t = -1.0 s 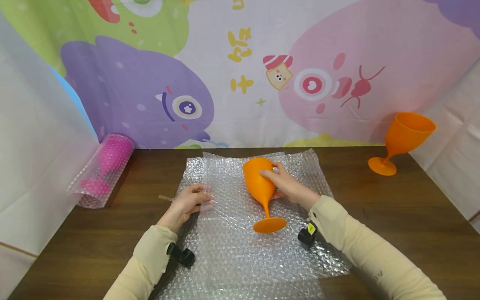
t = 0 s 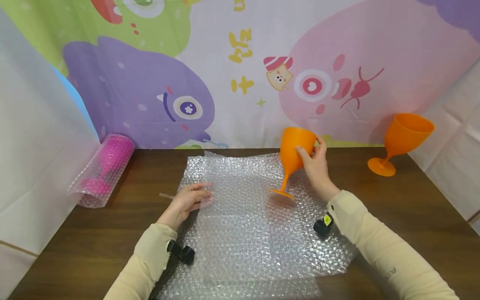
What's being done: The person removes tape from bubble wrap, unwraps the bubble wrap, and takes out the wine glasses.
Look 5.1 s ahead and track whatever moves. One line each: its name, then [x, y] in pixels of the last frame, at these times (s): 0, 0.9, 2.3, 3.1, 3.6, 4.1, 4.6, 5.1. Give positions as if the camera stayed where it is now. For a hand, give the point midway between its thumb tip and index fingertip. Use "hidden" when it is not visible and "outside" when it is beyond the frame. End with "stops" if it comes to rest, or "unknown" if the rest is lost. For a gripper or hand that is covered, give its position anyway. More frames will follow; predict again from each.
orange plastic wine glass: [293, 160] [322, 140] [365, 140] [397, 152] [419, 156] [432, 162] stops
right hand: [301, 141] [332, 130] [367, 131] [399, 145] [421, 150] [434, 156] stops

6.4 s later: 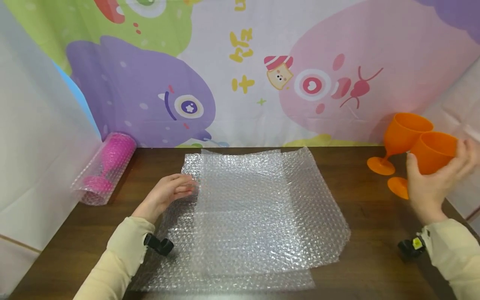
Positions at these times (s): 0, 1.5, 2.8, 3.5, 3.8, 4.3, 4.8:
pink plastic wine glass: [109, 163] [109, 163] [123, 165] [130, 164] [131, 163] [140, 151] [161, 142]
pinkish bubble wrap sheet: [105, 169] [105, 169] [121, 169] [128, 170] [130, 168] [139, 156] [159, 149]
left hand: [191, 175] [92, 162] [113, 175] [117, 175] [124, 175] [131, 165] [150, 157]
right hand: [422, 146] [354, 127] [312, 125] [306, 138] [303, 142] stops

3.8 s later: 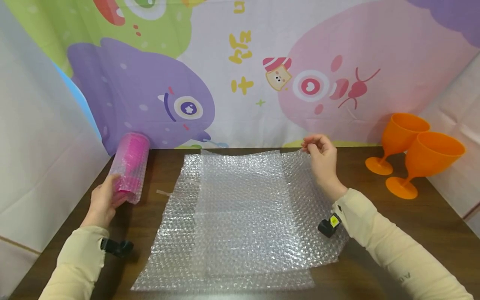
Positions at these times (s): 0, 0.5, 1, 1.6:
pink plastic wine glass: [131, 163] [141, 152] [161, 142] [199, 136]
pinkish bubble wrap sheet: [130, 168] [139, 157] [160, 148] [197, 142]
left hand: [124, 176] [131, 166] [150, 158] [186, 152]

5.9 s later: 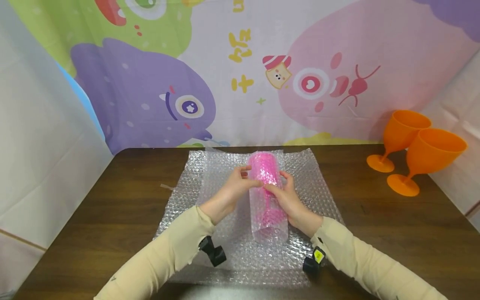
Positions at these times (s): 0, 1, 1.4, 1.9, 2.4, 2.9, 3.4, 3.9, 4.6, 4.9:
left hand: [253, 173] [257, 157] [256, 158] [256, 158] [255, 159] [255, 156] stops
right hand: [269, 176] [269, 177] [269, 175] [266, 163] stops

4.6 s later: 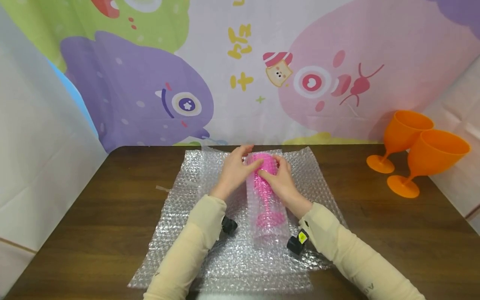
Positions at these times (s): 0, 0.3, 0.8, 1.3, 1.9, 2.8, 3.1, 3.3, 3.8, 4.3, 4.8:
pinkish bubble wrap sheet: [267, 200] [266, 200] [265, 201] [265, 200] [265, 200] [262, 200] [260, 200] stops
left hand: [254, 152] [252, 155] [246, 154] [248, 154] [242, 155] [230, 159] [227, 161] [226, 162] [222, 166] stops
right hand: [264, 163] [263, 163] [262, 164] [255, 162] [253, 163] [254, 166] [254, 167] [254, 167] [257, 167] [259, 166] [262, 165]

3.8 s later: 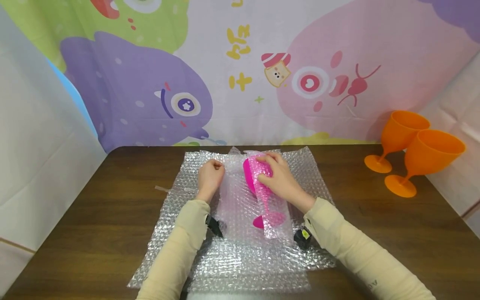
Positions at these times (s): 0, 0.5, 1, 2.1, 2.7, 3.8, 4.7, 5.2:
pink plastic wine glass: [262, 187] [263, 187] [264, 187] [267, 185] stops
pinkish bubble wrap sheet: [256, 199] [254, 200] [256, 200] [258, 200] [262, 200] [268, 200] [273, 201] [275, 200]
right hand: [256, 167] [257, 166] [261, 165] [265, 163] [273, 163] [284, 165] [300, 163] [303, 165]

